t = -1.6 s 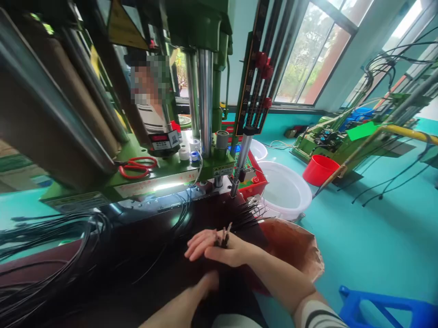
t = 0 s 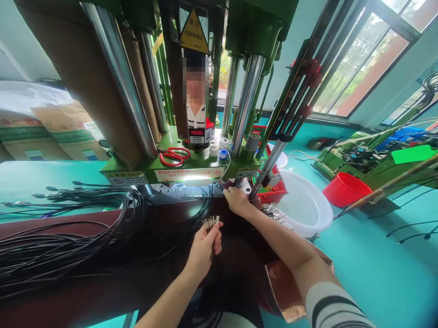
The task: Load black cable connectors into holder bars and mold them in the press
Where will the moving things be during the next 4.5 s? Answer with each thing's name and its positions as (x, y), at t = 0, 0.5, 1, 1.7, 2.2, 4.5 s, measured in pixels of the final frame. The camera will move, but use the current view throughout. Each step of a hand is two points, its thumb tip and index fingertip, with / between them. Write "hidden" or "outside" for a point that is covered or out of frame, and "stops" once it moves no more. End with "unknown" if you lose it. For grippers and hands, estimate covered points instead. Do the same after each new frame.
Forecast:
bunch of black cables with metal connectors: (211, 228) (225, 231) (235, 235) (233, 232) (231, 232) (227, 238)
dark metal holder bar: (224, 187) (235, 213) (242, 213) (243, 214) (237, 213) (236, 212)
left hand: (222, 223)/(221, 226) (238, 228)/(232, 233) (250, 235)/(243, 239) (244, 227)/(237, 233) (245, 227)/(236, 234) (222, 210)/(219, 215)
right hand: (232, 201)/(226, 198) (245, 229)/(239, 225) (252, 225)/(242, 218) (252, 228)/(244, 217) (247, 231)/(241, 219) (249, 230)/(241, 220)

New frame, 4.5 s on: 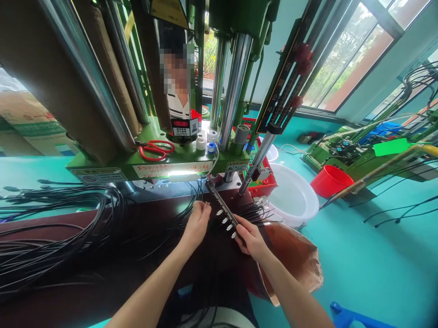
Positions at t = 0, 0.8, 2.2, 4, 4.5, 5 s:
bunch of black cables with metal connectors: (216, 232) (215, 232) (214, 231) hidden hidden (201, 213)
dark metal holder bar: (224, 207) (221, 211) (221, 212) hidden hidden (200, 201)
left hand: (210, 206)/(207, 211) (214, 209)/(208, 216) (209, 203)/(209, 209) (183, 204)/(186, 198) (182, 203)/(184, 198) (176, 205)/(180, 201)

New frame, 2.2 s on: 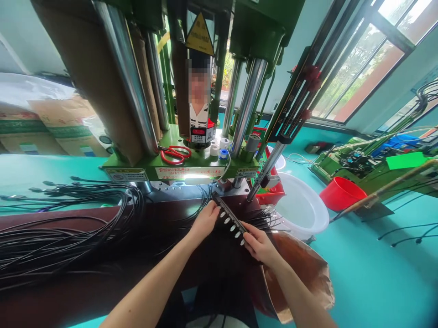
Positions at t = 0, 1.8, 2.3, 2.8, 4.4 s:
bunch of black cables with metal connectors: (223, 235) hidden hidden (203, 218) (208, 217)
dark metal holder bar: (231, 216) hidden hidden (210, 205) (214, 209)
left hand: (219, 207)/(219, 213) (194, 206)/(197, 200) (194, 206)/(195, 201) (189, 206)/(192, 203) (204, 186)/(205, 184)

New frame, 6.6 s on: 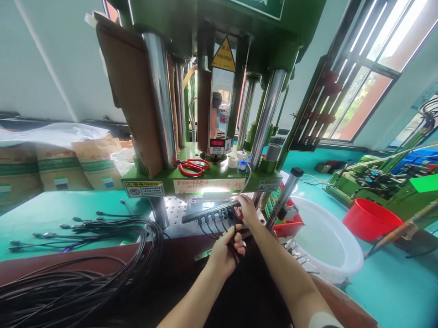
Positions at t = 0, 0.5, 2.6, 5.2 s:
bunch of black cables with metal connectors: (227, 257) (227, 257) (229, 246) (220, 230)
dark metal holder bar: (207, 252) (207, 252) (227, 231) (215, 204)
dark metal holder bar: (210, 211) (206, 224) hidden hidden
bunch of black cables with molded plugs: (229, 232) (229, 285) (149, 246) hidden
left hand: (235, 227)/(239, 226) (234, 260)/(239, 266) (164, 222)/(160, 217) unknown
right hand: (236, 196)/(234, 200) (235, 207)/(231, 209) (249, 222)/(243, 221) (226, 202)/(225, 203)

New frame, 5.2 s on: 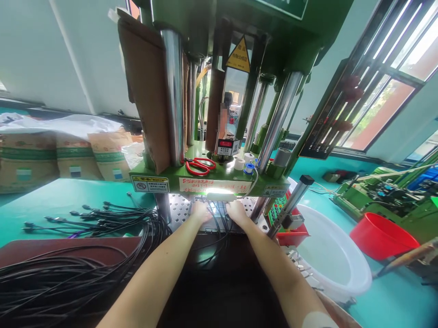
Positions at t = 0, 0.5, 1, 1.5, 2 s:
right hand: (228, 204)/(227, 205) (228, 203)/(227, 205) (224, 205)/(222, 205) (223, 201)/(220, 203) (218, 204)/(216, 202)

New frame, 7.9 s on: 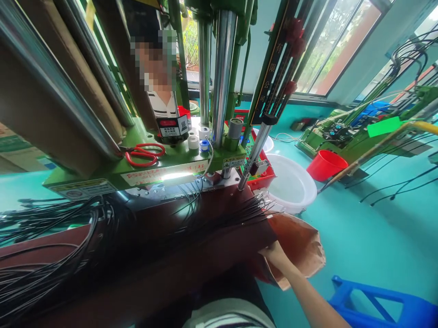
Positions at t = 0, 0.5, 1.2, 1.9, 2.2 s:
bunch of black cables with metal connectors: (236, 216) (236, 216) (241, 208) (230, 249) (227, 233)
right hand: (254, 245)/(253, 227) (266, 246)/(257, 231) (260, 276)/(244, 259) (223, 273)/(204, 281) (226, 202)/(209, 194)

